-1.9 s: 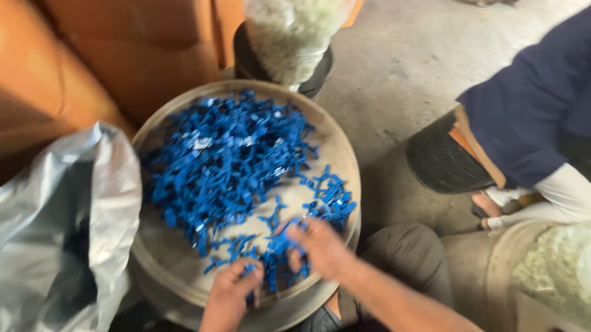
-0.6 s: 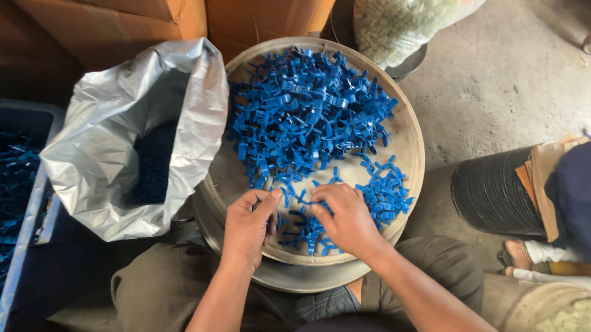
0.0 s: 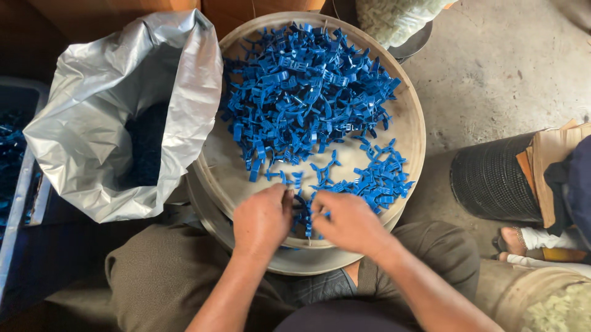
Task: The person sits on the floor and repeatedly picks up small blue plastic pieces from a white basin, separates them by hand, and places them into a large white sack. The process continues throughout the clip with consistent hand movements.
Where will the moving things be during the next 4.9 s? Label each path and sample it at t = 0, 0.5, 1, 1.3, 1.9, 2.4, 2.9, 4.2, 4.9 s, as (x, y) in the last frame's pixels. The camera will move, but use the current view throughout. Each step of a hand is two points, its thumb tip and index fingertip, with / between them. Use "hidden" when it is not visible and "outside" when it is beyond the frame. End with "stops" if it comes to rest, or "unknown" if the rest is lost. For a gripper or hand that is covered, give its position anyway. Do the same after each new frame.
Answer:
handful of blue plastic pieces: (266, 201) (264, 199) (300, 215) (292, 210) (273, 200) (293, 218) (296, 209) (98, 139) hidden
left hand: (293, 192)/(287, 194) (264, 172)/(263, 165) (308, 193)/(312, 196) (293, 182)/(294, 185) (271, 178)/(273, 179) (297, 188)/(304, 201) (311, 207)/(309, 211) (60, 103)/(86, 113) (276, 184)/(275, 170)
right hand: (316, 212)/(316, 204) (302, 232)/(299, 225) (318, 212)/(319, 205) (323, 208)/(326, 204) (325, 214)/(313, 202) (308, 212)/(316, 198) (317, 216)/(317, 203) (402, 181)/(390, 187) (392, 183)/(388, 188)

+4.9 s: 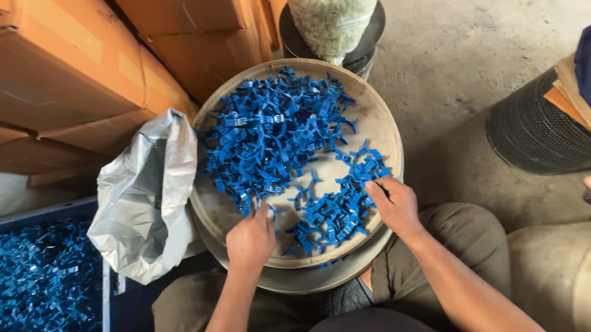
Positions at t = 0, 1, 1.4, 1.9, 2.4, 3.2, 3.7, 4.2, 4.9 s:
left hand: (267, 219)/(265, 207) (280, 224)/(284, 223) (281, 228)/(277, 223) (311, 233)/(311, 240) (296, 218)/(300, 222) (234, 186)/(241, 187) (256, 182)/(262, 185) (274, 186)/(275, 195) (286, 216)/(281, 197)
right hand: (369, 186)/(371, 190) (334, 202)/(331, 190) (333, 208)/(335, 201) (320, 234)/(322, 232) (318, 219)/(318, 206) (281, 137)/(280, 122) (268, 177)/(266, 166) (274, 208)/(270, 200) (282, 156)/(272, 140)

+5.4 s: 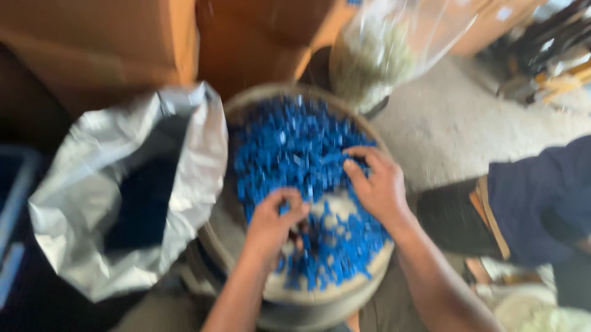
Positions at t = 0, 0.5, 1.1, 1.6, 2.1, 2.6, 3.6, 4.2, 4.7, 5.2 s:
handful of blue plastic pieces: hidden hidden hidden (274, 214) hidden hidden (291, 229) (279, 222) stops
left hand: (309, 210)/(304, 202) (310, 224)/(311, 220) (301, 211)/(304, 212) (278, 193)/(271, 195) (289, 194)/(291, 197) (302, 226)/(293, 226) (299, 209)/(294, 216) (286, 199)/(278, 202) (302, 223)/(291, 227) (303, 235)/(303, 238)
right hand: (345, 165)/(346, 154) (322, 241)/(326, 235) (330, 181)/(335, 163) (288, 182)/(278, 170) (333, 186)/(330, 178) (304, 221)/(304, 209) (324, 208)/(323, 200) (310, 217)/(314, 210) (313, 255)/(310, 248) (316, 231)/(322, 222)

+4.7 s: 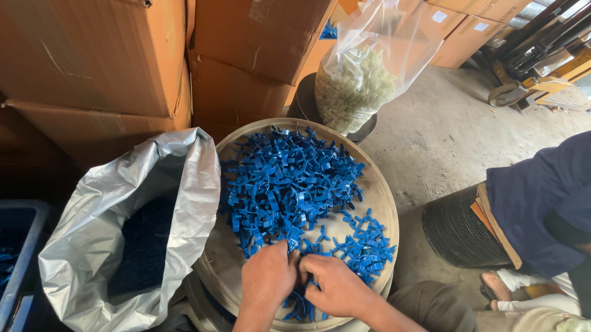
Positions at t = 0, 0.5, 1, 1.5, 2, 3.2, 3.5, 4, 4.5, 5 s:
left hand: (298, 254)/(288, 259) (301, 266)/(302, 269) (277, 225)/(287, 237) (276, 224)/(280, 224) (278, 226)/(280, 226) (283, 234)/(283, 231) (293, 235)/(290, 232) (324, 268)/(319, 277) (308, 240)/(304, 245) (279, 229)/(287, 224)
right hand: (311, 286)/(308, 279) (311, 261)/(317, 251) (314, 229)/(322, 226) (308, 219)/(307, 201) (326, 220)/(322, 214) (308, 224)/(306, 209) (340, 223)/(339, 212) (327, 246)/(324, 240) (317, 254)/(319, 253) (319, 253)/(317, 234)

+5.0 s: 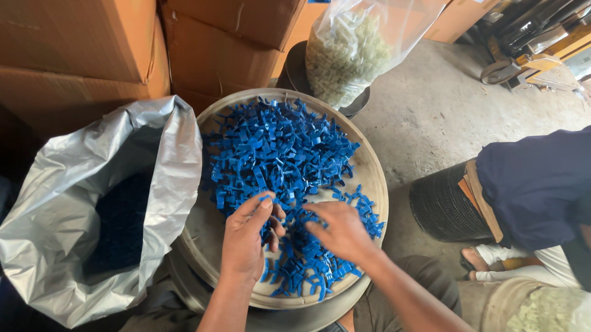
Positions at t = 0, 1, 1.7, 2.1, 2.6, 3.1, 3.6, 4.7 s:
handful of blue plastic pieces: (268, 229) (235, 222) hidden hidden (281, 274) (282, 269) (283, 264) hidden
left hand: (267, 203)/(276, 198) (233, 198)/(226, 201) (273, 207)/(269, 237) (257, 236)/(247, 254) (285, 255)/(281, 273) (288, 251)/(287, 265) (283, 240)/(289, 257) (325, 282)/(312, 282)
right hand: (308, 229)/(307, 210) (301, 220)/(303, 203) (283, 242)/(278, 238) (272, 267)/(272, 263) (311, 229)/(295, 230) (302, 251)/(289, 240) (309, 240)/(305, 220) (318, 266)/(320, 262)

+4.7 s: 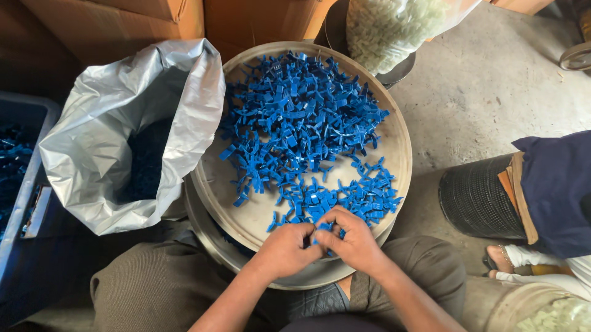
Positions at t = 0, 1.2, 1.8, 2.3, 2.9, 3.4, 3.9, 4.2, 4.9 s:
handful of blue plastic pieces: hidden (233, 206) (252, 210) (271, 218) (230, 204) (294, 231) hidden hidden hidden
left hand: (323, 248)/(310, 247) (231, 177)/(232, 178) (258, 185)/(257, 187) (267, 188)/(271, 191) (215, 177)/(227, 183) (305, 220)/(301, 224) (302, 230)/(295, 236) (307, 243)/(297, 245) (295, 222)/(298, 227)
right hand: (319, 233)/(321, 230) (291, 206)/(297, 200) (296, 208)/(299, 205) (286, 212)/(288, 196) (282, 209)/(267, 194) (316, 237)/(313, 203) (313, 245)/(314, 237) (317, 239)/(317, 217) (332, 222)/(335, 209)

